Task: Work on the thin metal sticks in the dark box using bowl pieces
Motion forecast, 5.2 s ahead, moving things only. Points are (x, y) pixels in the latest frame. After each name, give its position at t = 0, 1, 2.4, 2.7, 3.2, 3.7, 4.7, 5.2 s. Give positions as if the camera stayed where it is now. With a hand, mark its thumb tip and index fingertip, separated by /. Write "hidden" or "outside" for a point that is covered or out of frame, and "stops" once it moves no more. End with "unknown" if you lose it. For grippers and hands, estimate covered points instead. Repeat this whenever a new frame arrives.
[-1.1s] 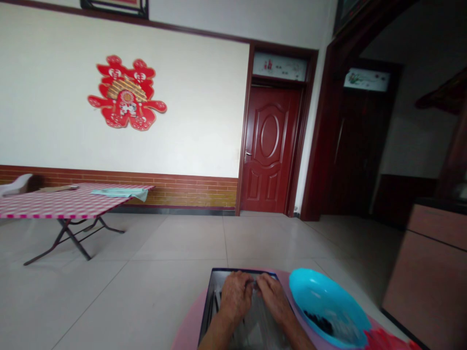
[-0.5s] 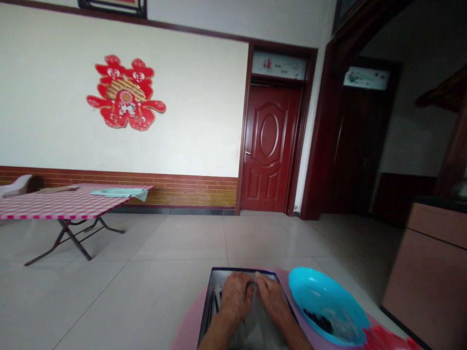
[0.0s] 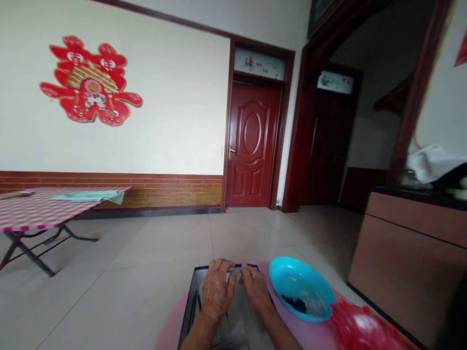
clear pen barrel: (235, 269) (218, 257) (235, 266) (236, 267) (237, 267) (236, 268) (233, 270) (232, 271)
left hand: (234, 271)/(236, 270) (221, 263)/(219, 254) (231, 270)/(234, 266) (233, 270)/(237, 268) (233, 273)/(235, 275) (235, 271)/(238, 279) (231, 273)/(232, 273) (228, 277)/(231, 272)
right hand: (245, 265)/(240, 279) (239, 264)/(232, 275) (247, 253)/(249, 254) (247, 255)/(246, 255) (246, 256)/(247, 252) (243, 257)/(241, 253) (241, 258)/(237, 256) (240, 260)/(238, 258)

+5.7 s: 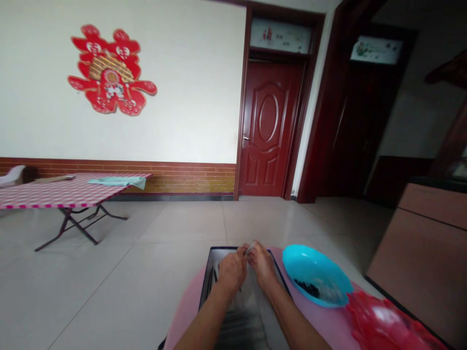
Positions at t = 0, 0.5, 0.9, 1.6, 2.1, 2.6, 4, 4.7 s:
clear pen barrel: (248, 252) (254, 307) hidden hidden hidden hidden hidden hidden
clear pen barrel: hidden hidden hidden (235, 261) (224, 244) (227, 243) (242, 252) (246, 253)
thin black pen refill: hidden hidden hidden hidden (237, 276) (239, 266) (254, 248) (254, 251)
clear pen cap: (252, 247) (265, 304) hidden hidden hidden hidden hidden hidden
left hand: (244, 257)/(243, 251) (239, 310)/(244, 318) (243, 303)/(243, 303) (239, 258)/(239, 271) (223, 242)/(227, 244) (226, 246)/(226, 239) (241, 255)/(247, 250) (247, 255)/(249, 250)
right hand: (254, 242)/(252, 242) (256, 240)/(254, 240) (256, 270)/(250, 269) (251, 272)/(250, 273) (244, 284)/(243, 287) (247, 276)/(244, 276) (266, 241)/(261, 243) (263, 243)/(265, 242)

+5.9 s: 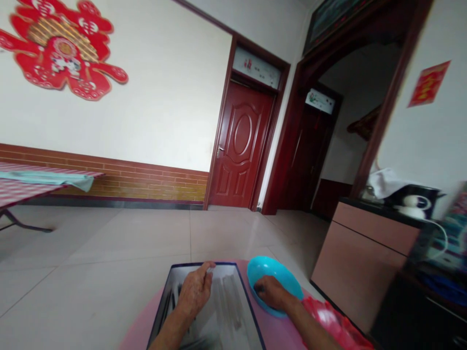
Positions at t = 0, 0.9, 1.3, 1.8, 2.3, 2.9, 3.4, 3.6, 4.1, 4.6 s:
small black pen tip: (258, 288) (216, 262) hidden hidden hidden hidden hidden hidden hidden hidden
right hand: (264, 294)/(254, 297) (219, 257)/(217, 256) (218, 262)/(215, 260) (215, 264)/(212, 262) (215, 267)/(212, 262) (216, 266)/(213, 272) stops

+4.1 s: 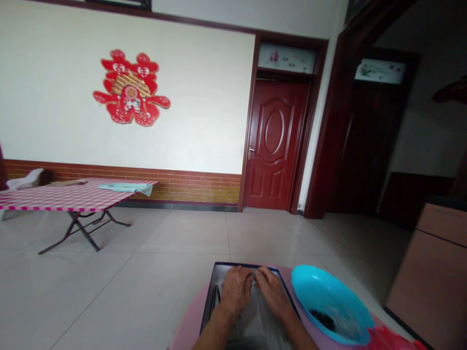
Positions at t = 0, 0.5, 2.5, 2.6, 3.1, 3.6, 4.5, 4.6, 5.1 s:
clear pen barrel: (253, 276) (253, 276) hidden (243, 261) (252, 267) (253, 269) (253, 268) (254, 270) (251, 273)
right hand: (257, 271)/(255, 278) (258, 271)/(255, 279) (254, 279)/(249, 283) (263, 274)/(256, 270) (282, 258)/(274, 254) (339, 308)/(328, 304) (262, 263)/(262, 260) (261, 262)/(262, 259) (257, 264)/(255, 260)

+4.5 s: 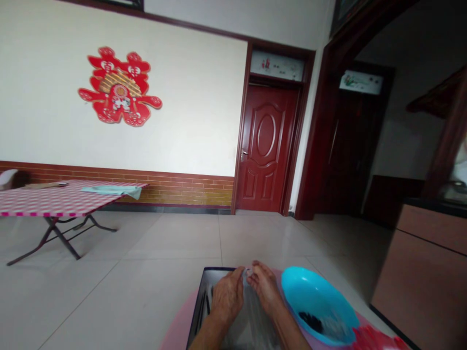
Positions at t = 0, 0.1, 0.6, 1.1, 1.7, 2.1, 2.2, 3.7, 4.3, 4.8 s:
clear pen barrel: hidden hidden hidden hidden hidden hidden hidden (226, 287) (215, 258) (215, 261)
left hand: (239, 280)/(244, 270) (240, 280)/(247, 270) (239, 280)/(243, 275) (248, 279)/(253, 287) (239, 280)/(244, 289) (238, 281)/(242, 285) (239, 281)/(242, 286) (228, 285)/(227, 289) (215, 261)/(219, 260) (215, 263)/(218, 259)
right hand: (251, 268)/(252, 265) (251, 267)/(252, 263) (247, 269)/(245, 265) (251, 265)/(247, 259) (246, 269)/(245, 267) (246, 270)/(245, 267) (250, 266)/(248, 264) (249, 304)/(245, 301) (235, 311)/(229, 314) (235, 312)/(233, 312)

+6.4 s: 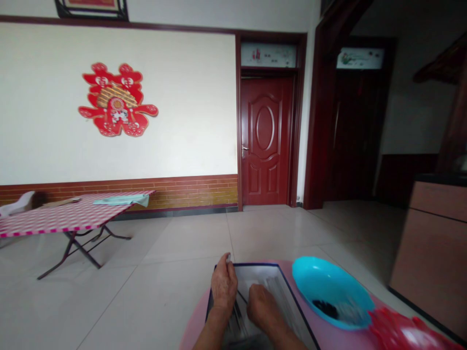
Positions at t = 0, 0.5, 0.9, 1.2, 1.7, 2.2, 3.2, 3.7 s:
clear pen barrel: (228, 259) (229, 258) (239, 262) (241, 262) (246, 263) (247, 263) (248, 268) (247, 264)
thin black pen refill: (243, 297) (250, 261) (261, 254) (262, 254) (254, 254) (251, 258) hidden hidden
left hand: (228, 261)/(228, 254) (229, 261)/(229, 255) (238, 266)/(241, 262) (239, 267)/(243, 263) (245, 269)/(250, 259) (245, 270)/(251, 259) (247, 272)/(253, 266) (247, 271)/(249, 258)
right hand: (257, 301)/(250, 297) (253, 268)/(246, 263) (270, 250)/(264, 249) (269, 250)/(262, 250) (258, 256)/(256, 252) (256, 257)/(253, 254) unknown

